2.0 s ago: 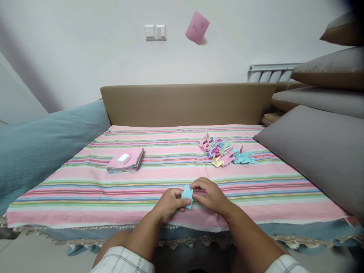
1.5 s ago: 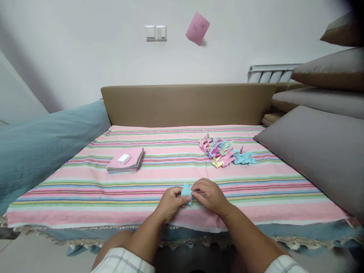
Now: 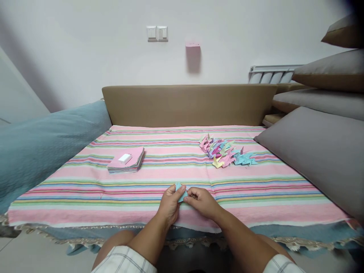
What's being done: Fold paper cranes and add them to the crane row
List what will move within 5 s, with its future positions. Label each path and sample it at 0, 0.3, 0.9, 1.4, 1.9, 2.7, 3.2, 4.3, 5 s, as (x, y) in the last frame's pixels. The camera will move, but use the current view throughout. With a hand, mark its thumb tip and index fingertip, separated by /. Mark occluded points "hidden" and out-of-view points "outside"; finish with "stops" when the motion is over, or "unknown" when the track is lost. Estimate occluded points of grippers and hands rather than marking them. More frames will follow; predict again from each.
light blue paper crane: (181, 192) (183, 193) (184, 185) (187, 181) (189, 187) (186, 188) (189, 186) (188, 186) (187, 189)
left hand: (186, 187)/(184, 188) (185, 186)/(182, 187) (186, 187)/(185, 182) (186, 187)/(179, 184) (188, 190)/(182, 189) (185, 187)/(183, 195) (187, 190)/(188, 195) (186, 185)/(187, 188) (186, 185)/(187, 195)
right hand: (184, 199)/(188, 202) (182, 201)/(184, 199) (185, 191)/(186, 198) (188, 186)/(187, 193) (193, 185)/(191, 186) (190, 190)/(188, 189) (191, 185)/(191, 187) (191, 184)/(190, 188) (189, 187)/(188, 192)

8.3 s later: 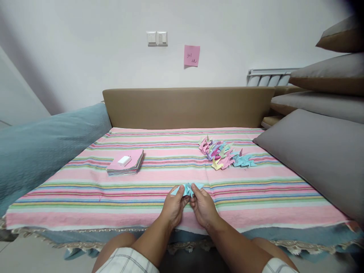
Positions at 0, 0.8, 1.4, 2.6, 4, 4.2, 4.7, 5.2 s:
right hand: (192, 184)/(193, 192) (189, 187)/(188, 189) (188, 188)/(187, 188) (187, 189)/(189, 193) (191, 186)/(189, 192) (189, 188)/(188, 191) (192, 185)/(191, 191) (198, 180)/(196, 186)

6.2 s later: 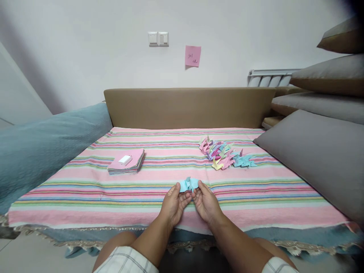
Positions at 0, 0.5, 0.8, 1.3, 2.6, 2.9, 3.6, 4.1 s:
light blue paper crane: (188, 185) (189, 185) (188, 185) (189, 185) (192, 185) (188, 181) (191, 179) (200, 167)
right hand: (197, 181)/(199, 185) (198, 181)/(200, 185) (200, 180)/(199, 184) (201, 179)/(201, 184) (207, 176)/(206, 180) (202, 179)/(202, 182) (198, 179)/(198, 181) (208, 167)/(208, 170)

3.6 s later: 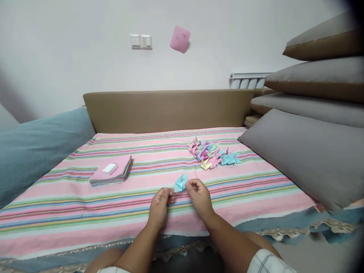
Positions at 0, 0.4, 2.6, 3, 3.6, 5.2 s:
light blue paper crane: (181, 184) (189, 170) (225, 150) (223, 151) stops
right hand: (187, 183)/(187, 184) (196, 170)/(196, 172) (226, 148)/(228, 146) (231, 137)/(232, 138) (200, 184)/(199, 185) (199, 186)/(198, 189)

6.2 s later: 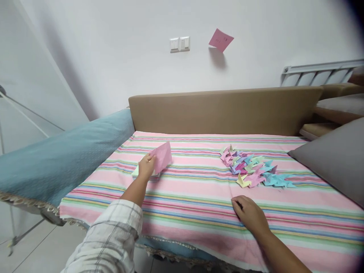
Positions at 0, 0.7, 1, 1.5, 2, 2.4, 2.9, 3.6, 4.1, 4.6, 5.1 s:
pink paper sheet: (161, 158) (202, 198) (201, 199) (201, 195) (201, 194) (202, 195) (202, 196) (203, 200) (203, 199) stops
left hand: (157, 157)/(159, 154) (198, 219)/(202, 209) (199, 222)/(201, 215) (203, 213)/(201, 215) (203, 209)/(202, 209) (204, 209)/(204, 211) (202, 215)/(202, 208) (195, 215)/(192, 199) (187, 204)/(193, 201) (184, 204)/(188, 201) (187, 202)/(185, 204)
right hand: (234, 202)/(232, 204) (237, 201)/(233, 201) (229, 210)/(224, 205) (216, 217)/(210, 208) (216, 217)/(210, 208) (216, 217)/(210, 208) (216, 217)/(211, 208) (216, 216)/(213, 203) (219, 215)/(214, 204) (227, 209)/(219, 205) (223, 205)/(222, 206)

